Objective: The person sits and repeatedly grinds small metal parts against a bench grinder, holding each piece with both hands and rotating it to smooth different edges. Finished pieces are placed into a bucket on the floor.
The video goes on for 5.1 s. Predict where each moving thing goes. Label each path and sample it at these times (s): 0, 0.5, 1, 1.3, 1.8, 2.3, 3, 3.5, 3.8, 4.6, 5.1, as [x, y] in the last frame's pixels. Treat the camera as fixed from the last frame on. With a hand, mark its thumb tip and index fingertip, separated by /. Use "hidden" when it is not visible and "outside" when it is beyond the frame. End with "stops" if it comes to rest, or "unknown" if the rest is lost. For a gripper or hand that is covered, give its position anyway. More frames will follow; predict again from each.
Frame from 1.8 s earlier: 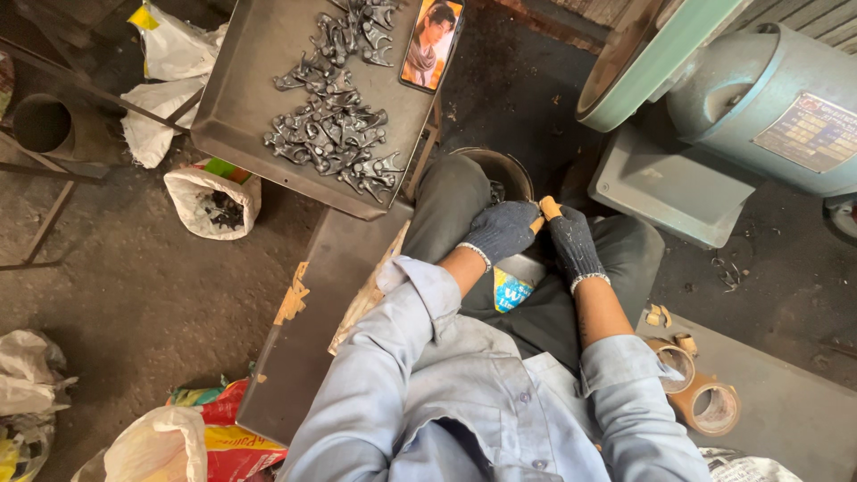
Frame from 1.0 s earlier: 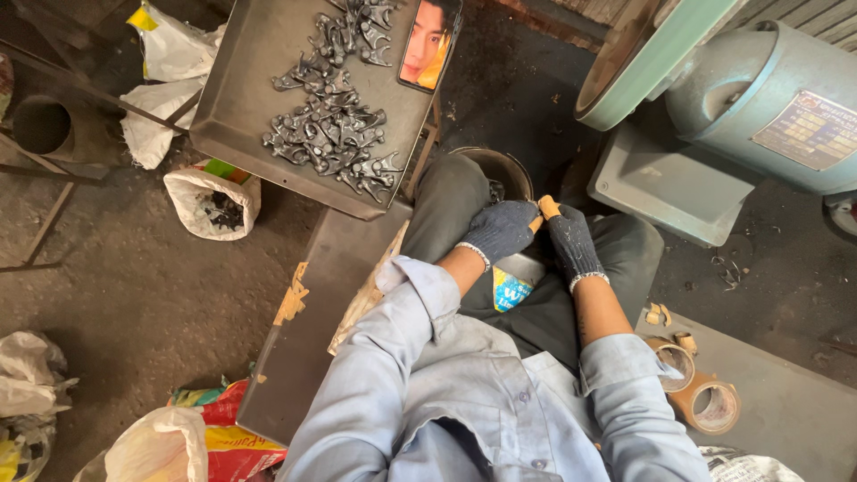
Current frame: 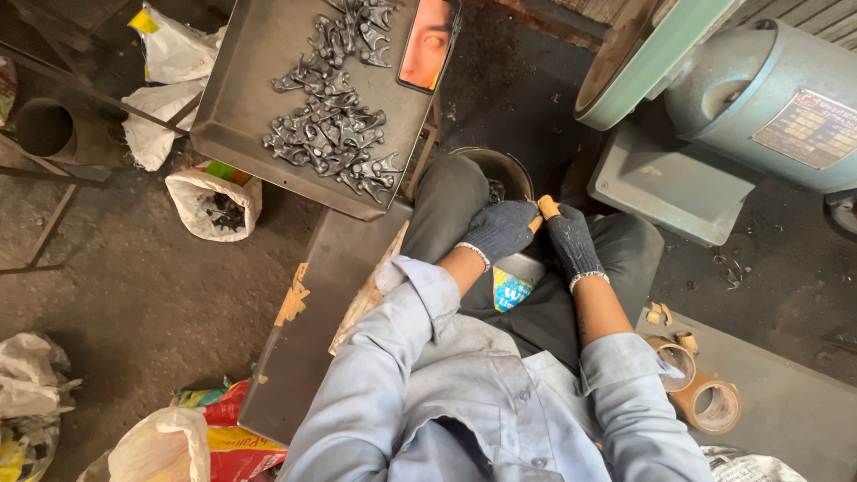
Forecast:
small forked metal part: [536, 204] [535, 204] [535, 204] [539, 207] [531, 220] [532, 205] [567, 137] [589, 148] [615, 145] [568, 138] [582, 139]
left hand: [540, 220]/[531, 217] [539, 220]/[529, 217] [537, 221]/[528, 217] [542, 223]/[534, 215] [449, 102]/[442, 79] [526, 166]/[513, 164] [573, 142]/[559, 144] [583, 157]/[581, 158] [609, 161]/[612, 158] [558, 154]/[553, 149] [580, 150]/[571, 143]
right hand: [544, 198]/[537, 216] [544, 197]/[536, 215] [544, 197]/[535, 212] [548, 197]/[537, 208] [541, 205]/[533, 216] [547, 189]/[535, 201] [581, 135]/[559, 134] [606, 151]/[592, 148] [628, 145]/[617, 143] [571, 133]/[561, 146] [601, 139]/[586, 130]

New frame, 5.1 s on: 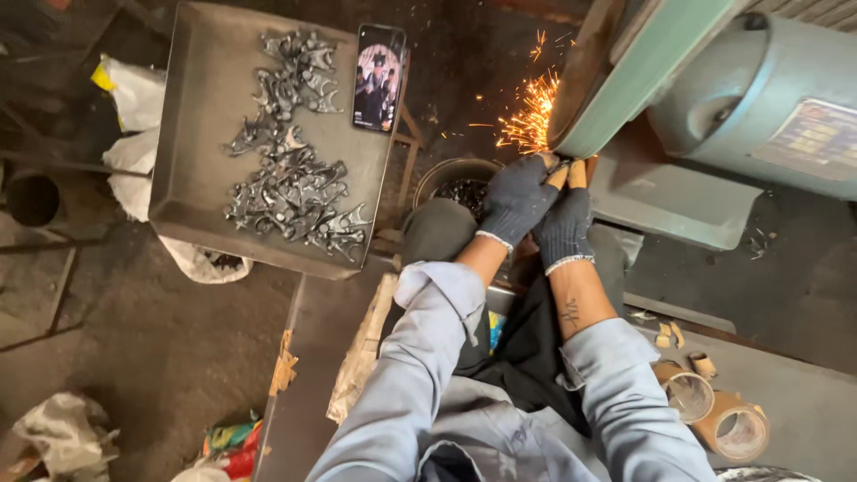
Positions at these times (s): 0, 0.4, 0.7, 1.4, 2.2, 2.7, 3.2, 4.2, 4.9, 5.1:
small forked metal part: [562, 159] [564, 163] [555, 156] [544, 214] [563, 165] [557, 233] [570, 179] [564, 163] [590, 165] hidden
left hand: [561, 173]/[551, 162] [544, 178]/[559, 175] [551, 159]/[552, 157] [538, 241]/[544, 212] [571, 176]/[585, 170] [565, 270]/[560, 212] [580, 205]/[586, 196] [557, 204]/[560, 197] [583, 181]/[578, 178] [445, 161]/[441, 165]
right hand: [582, 158]/[565, 148] [556, 167]/[549, 173] [564, 162]/[552, 166] [540, 228]/[551, 227] [562, 167]/[552, 170] [564, 239]/[544, 234] [558, 210]/[557, 179] [561, 175]/[548, 176] [607, 166]/[597, 166] [575, 196]/[573, 194]

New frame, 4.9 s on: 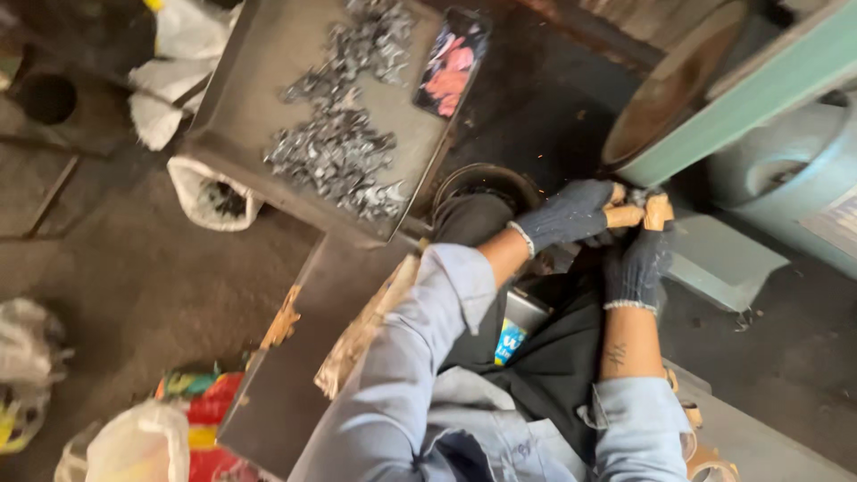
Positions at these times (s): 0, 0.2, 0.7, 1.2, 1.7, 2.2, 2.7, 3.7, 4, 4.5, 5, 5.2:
small forked metal part: hidden hidden [521, 170] [585, 234] [589, 187] [616, 188] [603, 226] [605, 192] [614, 190] [610, 189] [597, 228] [608, 233]
left hand: [627, 210]/[619, 206] [495, 159]/[488, 162] [513, 215]/[512, 180] [578, 242]/[562, 247] [587, 198]/[585, 205] [608, 194]/[612, 195] [578, 242]/[572, 231] [600, 201]/[599, 196] [589, 194]/[607, 204] [602, 194]/[600, 190] [563, 260]/[586, 215] [587, 254]/[611, 214]
right hand: [650, 202]/[639, 200] [616, 222]/[612, 220] [530, 241]/[529, 220] [596, 249]/[586, 227] [607, 194]/[590, 190] [629, 193]/[616, 192] [600, 226]/[626, 212] [616, 200]/[604, 191] [604, 194]/[593, 200] [620, 198]/[604, 193] [591, 241]/[601, 231] [600, 256]/[623, 233]

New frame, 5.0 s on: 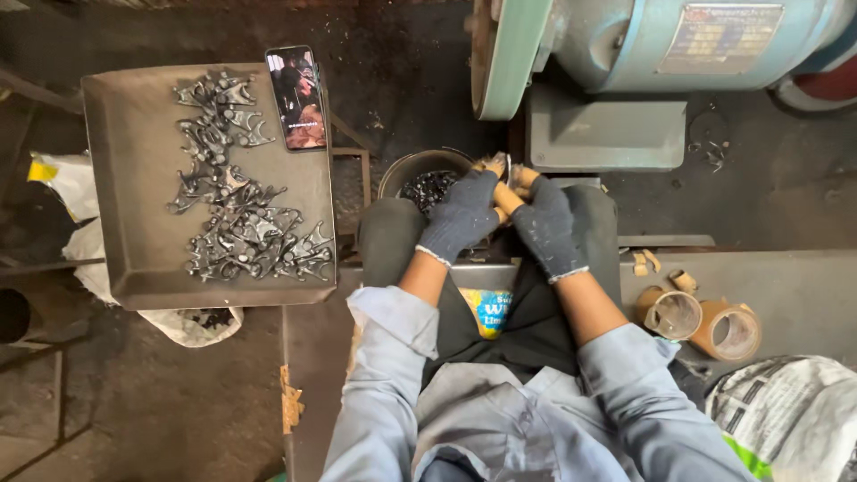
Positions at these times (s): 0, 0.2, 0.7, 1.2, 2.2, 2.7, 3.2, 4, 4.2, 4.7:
small forked metal part: [506, 169] [511, 171] [496, 136] [512, 191] [514, 199] [504, 134] [503, 161] [522, 138] [525, 121] hidden
left hand: [496, 212]/[495, 161] [508, 197]/[507, 151] [497, 146]/[506, 143] [527, 221]/[515, 174] [527, 242]/[515, 189] [520, 157]/[525, 149] [500, 189]/[512, 151] [516, 159]/[513, 171] [521, 137]/[528, 148] [282, 179]/[283, 176]
right hand: [501, 186]/[510, 170] [509, 198]/[522, 164] [485, 150]/[488, 149] [524, 196]/[499, 193] [519, 246]/[506, 230] [497, 166]/[488, 146] [499, 176]/[490, 147] [528, 136]/[513, 140] [544, 115]/[537, 120] [490, 207]/[491, 191]

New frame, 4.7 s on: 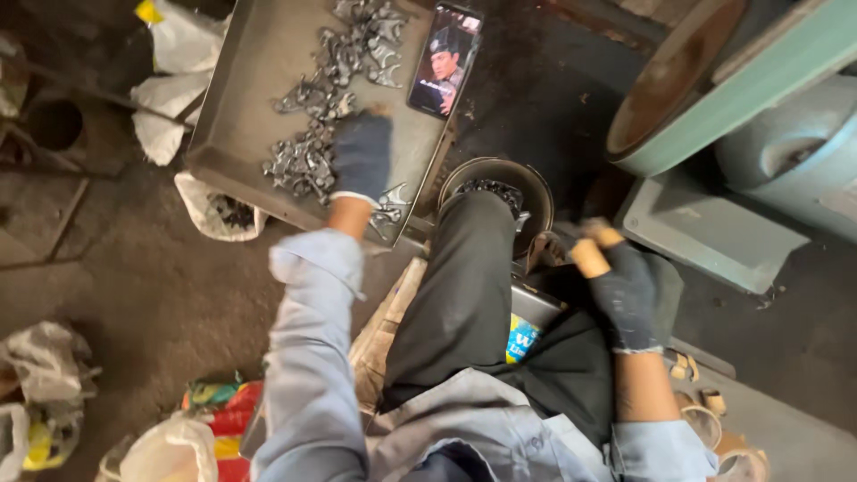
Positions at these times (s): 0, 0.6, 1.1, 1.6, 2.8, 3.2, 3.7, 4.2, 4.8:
small forked metal part: hidden [574, 253] [598, 175] [621, 186] [613, 197] [605, 175] [608, 177] [610, 175] [618, 180]
left hand: [389, 127]/[391, 124] [569, 284]/[563, 245] [610, 184]/[588, 189] [618, 191]/[611, 186] [596, 213]/[598, 197] [596, 192]/[590, 187] [609, 189]/[603, 179] [591, 188]/[606, 186] [610, 188]/[606, 183]
right hand: [582, 248]/[586, 233] [594, 243]/[575, 237] [617, 176]/[595, 171] [637, 189]/[614, 185] [618, 199]/[605, 191] [610, 175]/[602, 186] [626, 184]/[607, 172] [607, 177]/[600, 185] [628, 188]/[614, 186]

